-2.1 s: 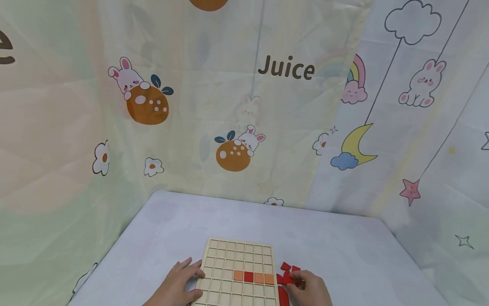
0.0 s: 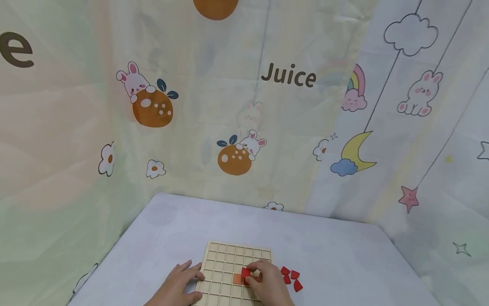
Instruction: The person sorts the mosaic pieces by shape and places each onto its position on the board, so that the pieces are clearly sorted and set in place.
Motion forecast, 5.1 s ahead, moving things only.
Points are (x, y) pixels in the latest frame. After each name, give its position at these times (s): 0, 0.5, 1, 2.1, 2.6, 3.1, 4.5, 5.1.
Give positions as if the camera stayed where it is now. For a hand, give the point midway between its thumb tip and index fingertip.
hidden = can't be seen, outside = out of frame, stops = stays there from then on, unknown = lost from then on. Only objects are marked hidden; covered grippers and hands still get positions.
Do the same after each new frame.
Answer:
red square tile: (246, 273) (240, 275) (233, 276) (228, 277) stops
right hand: (246, 276) (239, 279) (233, 279) (228, 281) (228, 281) (229, 279) (271, 295) (288, 298)

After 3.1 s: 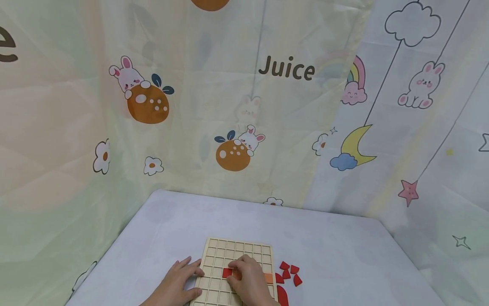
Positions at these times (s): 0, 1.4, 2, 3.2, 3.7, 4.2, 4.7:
red square tile: (283, 299) (283, 299) (283, 299) (282, 300) (283, 298) (283, 294) (276, 285)
right hand: (228, 275) (271, 291) (287, 293) (285, 303) (285, 302) (285, 298) (274, 290)

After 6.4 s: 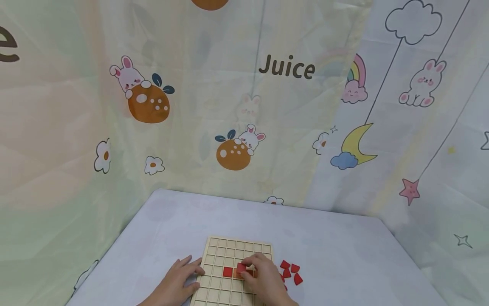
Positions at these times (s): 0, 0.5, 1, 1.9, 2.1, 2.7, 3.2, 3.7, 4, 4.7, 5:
red square tile: (241, 268) (233, 267) (224, 268) (219, 269) stops
right hand: (241, 271) (231, 271) (224, 271) (218, 272) (218, 273) (219, 272) (233, 274) (249, 284) (262, 289) (282, 291) (287, 298)

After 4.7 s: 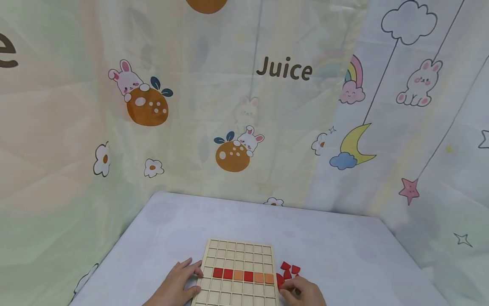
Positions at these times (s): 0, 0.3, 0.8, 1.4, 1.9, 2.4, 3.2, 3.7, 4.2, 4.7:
green square tile: hidden hidden hidden hidden (286, 303) (288, 297) (271, 278) (257, 271) (243, 269) (233, 268)
right hand: (282, 293) (288, 299) outside outside outside (290, 301) (272, 282) (257, 276) (243, 273) (233, 272)

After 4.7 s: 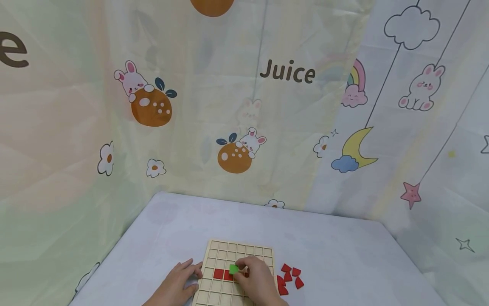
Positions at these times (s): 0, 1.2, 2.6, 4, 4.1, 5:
green square tile: (234, 269) (211, 271) stops
right hand: (234, 273) (213, 275) (210, 277) (267, 274) (271, 273) (299, 283)

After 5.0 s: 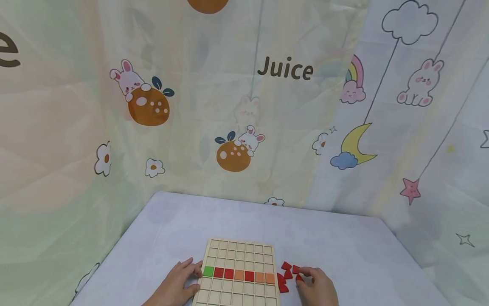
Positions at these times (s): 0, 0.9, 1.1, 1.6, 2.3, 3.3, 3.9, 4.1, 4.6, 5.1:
red quarter-circle tile: (300, 279) (297, 284) (297, 285) (293, 281) (279, 285) (271, 290) stops
right hand: (299, 281) (298, 288) (298, 289) (293, 285) (279, 288) (271, 293) (277, 289) (283, 288) stops

